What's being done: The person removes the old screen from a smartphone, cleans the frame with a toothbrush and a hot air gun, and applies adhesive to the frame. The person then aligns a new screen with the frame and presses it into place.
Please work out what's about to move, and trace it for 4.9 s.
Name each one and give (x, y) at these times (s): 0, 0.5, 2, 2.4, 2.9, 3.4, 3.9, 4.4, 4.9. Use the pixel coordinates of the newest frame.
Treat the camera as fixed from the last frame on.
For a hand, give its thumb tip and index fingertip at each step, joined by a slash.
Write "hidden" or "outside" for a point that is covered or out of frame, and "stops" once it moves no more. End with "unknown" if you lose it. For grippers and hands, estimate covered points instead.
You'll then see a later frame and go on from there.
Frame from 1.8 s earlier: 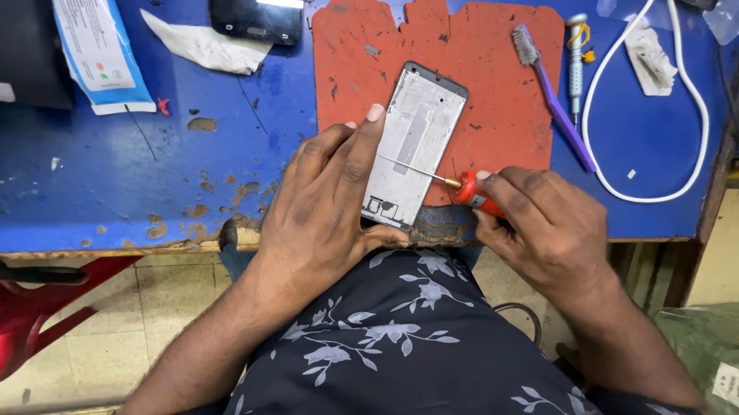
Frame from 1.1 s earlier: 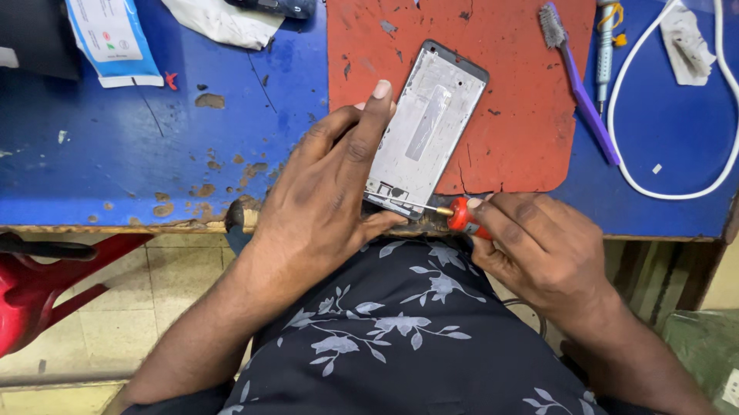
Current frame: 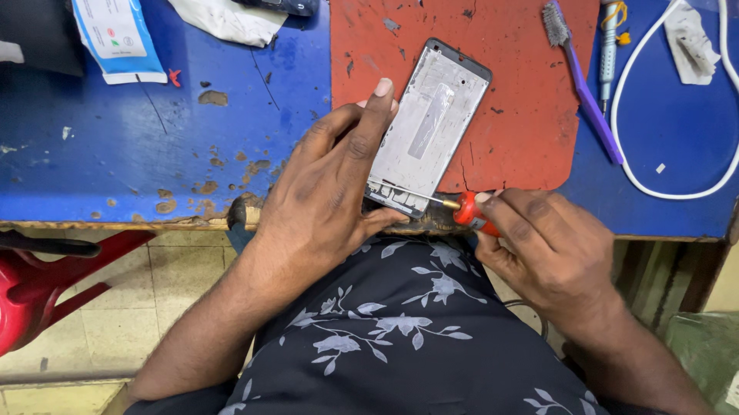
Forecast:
silver phone frame: (427, 128) (433, 124) (435, 117) (433, 117) (433, 120) (432, 119) (432, 118) (432, 117) (443, 120)
red electric tool with metal rod: (477, 214) (516, 173) (516, 174) (515, 173) (512, 175) (510, 174) (505, 176) (506, 180) (594, 201)
left hand: (406, 224)/(384, 97) (434, 233)/(399, 98) (434, 217)/(428, 127) (433, 219)/(426, 129) (434, 222)/(423, 130) (433, 221)/(424, 131) (432, 221)/(425, 134) (426, 222)/(422, 139) (388, 189)/(399, 168)
right hand: (487, 220)/(490, 200) (516, 184)/(523, 156) (511, 182)/(518, 153) (508, 182)/(517, 154) (506, 181)/(515, 155) (503, 184)/(513, 157) (498, 187)/(510, 164) (497, 193)/(508, 170) (516, 210)/(529, 179)

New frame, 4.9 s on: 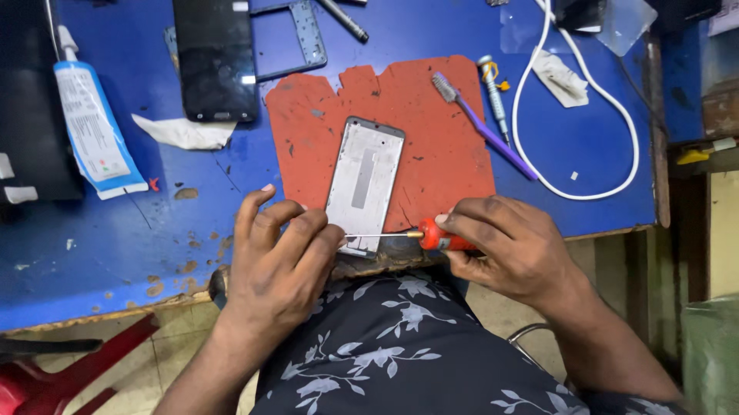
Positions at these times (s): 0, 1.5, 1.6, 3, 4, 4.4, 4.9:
silver phone frame: (364, 186) (363, 180) (353, 185) (349, 179) (356, 174) (354, 173) (349, 172)
red electric tool with metal rod: (445, 237) (585, 128) stops
purple toothbrush: (483, 130) (483, 130) (471, 111) (432, 136) (435, 148) (490, 189) (464, 169)
left hand: (333, 249)/(334, 231) (356, 242)/(324, 172) (337, 240)/(307, 166) (348, 234)/(244, 164) (349, 230)/(256, 164) (348, 231)/(268, 166) (344, 233)/(267, 173)
right hand: (450, 244)/(443, 218) (517, 138)/(537, 119) (490, 154)/(496, 130) (418, 146)/(427, 149) (445, 172)/(446, 164) (500, 206)/(499, 196) (464, 189)/(465, 181)

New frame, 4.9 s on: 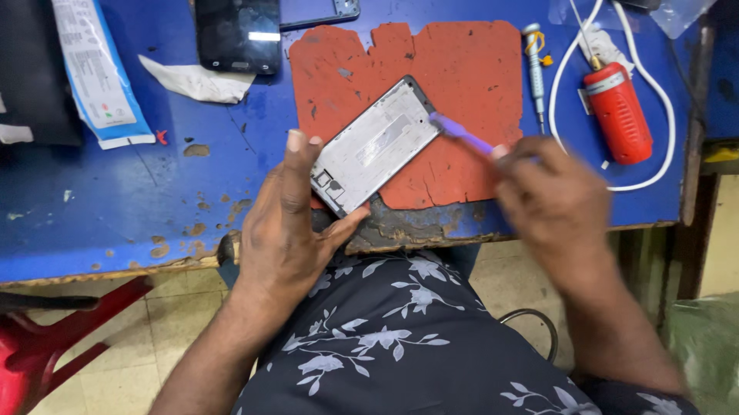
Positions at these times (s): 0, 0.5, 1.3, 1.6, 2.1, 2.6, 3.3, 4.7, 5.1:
silver phone frame: (374, 146) (332, 149) (328, 182) (311, 172) (214, 115) (266, 146) (306, 152) (418, 118) (418, 119)
purple toothbrush: (493, 152) (526, 161) (430, 103) (417, 101) (423, 198) (349, 215) (526, 113) (541, 132) (541, 132)
left hand: (361, 213)/(292, 138) (349, 194)/(206, 108) (236, 164)/(299, 55) (213, 150)/(285, 46) (35, 80)/outside (127, 143)/(209, 22) (167, 96)/(250, 21) (337, 185)/(342, 152) (351, 195)/(341, 154)
right hand: (490, 175)/(491, 166) (529, 175)/(539, 169) (432, 130)/(423, 110) (424, 131)/(408, 104) (436, 215)/(425, 195) (376, 225)/(354, 212) (496, 158)/(528, 131) (466, 136)/(466, 92) (452, 147)/(456, 97)

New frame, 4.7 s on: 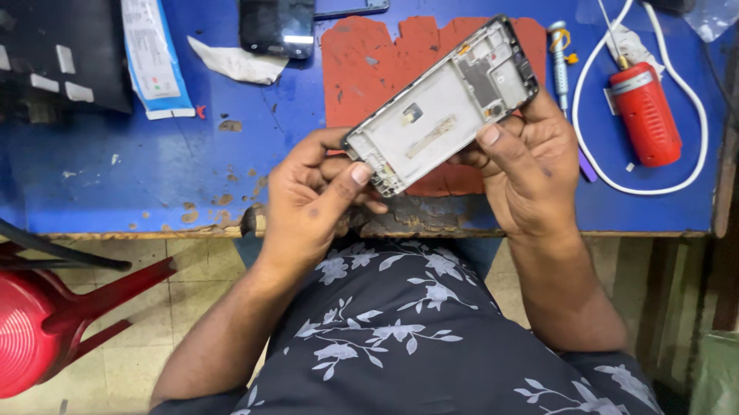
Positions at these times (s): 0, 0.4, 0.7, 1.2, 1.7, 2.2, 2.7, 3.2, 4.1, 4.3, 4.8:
silver phone frame: (441, 107) (440, 109) (412, 135) (342, 119) (338, 112) (333, 130) (349, 134) (374, 149) (380, 147) (381, 141) (372, 135)
phone screen with blue-grey backing: hidden hidden hidden hidden hidden (610, 47) (472, 119) (426, 142) (384, 148) (374, 145) (365, 139)
left hand: (360, 166)/(366, 137) (372, 177)/(365, 139) (403, 194)/(366, 94) (325, 154)/(372, 116) (318, 164)/(362, 101) (361, 192)/(333, 71) (376, 215)/(342, 88) (396, 228)/(364, 103) (399, 226)/(374, 112) (396, 221)/(375, 109) (395, 217)/(375, 108)
right hand: (486, 126)/(487, 86) (471, 137)/(477, 92) (423, 181)/(438, 127) unknown

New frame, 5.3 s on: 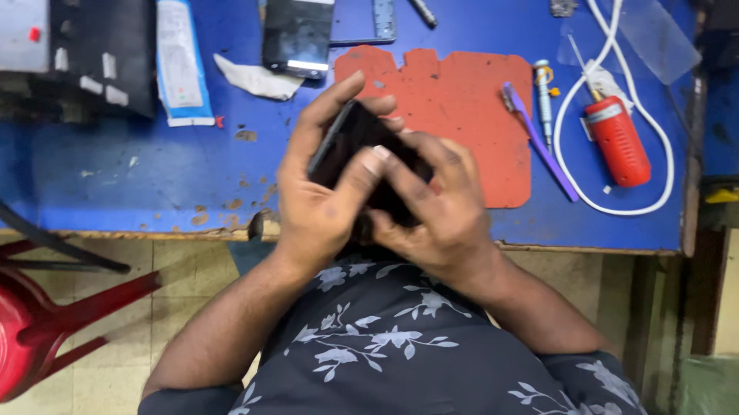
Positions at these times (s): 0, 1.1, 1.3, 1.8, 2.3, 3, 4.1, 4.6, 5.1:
silver phone frame: (369, 164) (355, 170) (371, 167) (392, 184) (385, 176) (387, 180) (375, 177) (378, 175) (385, 157)
phone screen with blue-grey backing: (369, 164) (355, 170) (372, 175) (392, 190) (384, 180) (387, 187) (375, 177) (378, 175) (387, 155)
left hand: (376, 161)/(351, 93) (329, 146)/(344, 94) (329, 168)/(333, 125) (340, 185)/(338, 168) (335, 180)/(328, 165) (357, 177)/(356, 162) (344, 161)/(358, 143) (331, 151)/(353, 126) (320, 161)/(348, 138)
right hand: (369, 211)/(378, 150) (420, 211)/(418, 200) (429, 198)/(435, 187) (453, 189)/(452, 171) (442, 188)/(452, 167) (441, 187)/(451, 148) (396, 214)/(407, 141) (396, 216)/(410, 141) (397, 209)/(428, 129)

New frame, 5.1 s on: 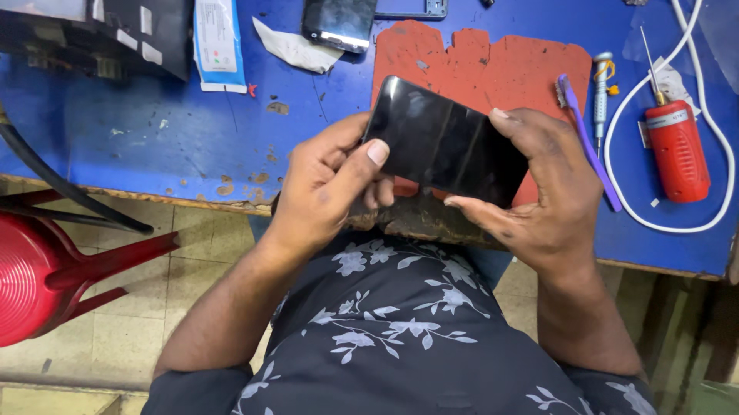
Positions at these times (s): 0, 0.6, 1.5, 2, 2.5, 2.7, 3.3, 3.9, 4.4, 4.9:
silver phone frame: (445, 143) (440, 147) (439, 130) (476, 123) (493, 118) (486, 121) (472, 123) (461, 131) (469, 133) (451, 117)
phone screen with blue-grey backing: (447, 142) (442, 146) (445, 130) (490, 121) (523, 124) (512, 127) (492, 130) (481, 135) (472, 139) (475, 127)
left hand: (378, 139)/(407, 118) (418, 174)/(405, 101) (465, 191)/(404, 57) (495, 186)/(488, 44) (510, 186)/(533, 53) (503, 182)/(523, 56) (491, 176)/(495, 44) (479, 176)/(484, 51) (476, 176)/(478, 51) (449, 144)/(446, 35)
right hand: (444, 200)/(497, 118) (442, 209)/(494, 123) (458, 215)/(475, 124) (469, 225)/(471, 125) (475, 205)/(474, 136) (470, 208)/(472, 138) (468, 204)/(464, 136) (461, 207)/(462, 135) (467, 203)/(459, 137) (509, 181)/(474, 122)

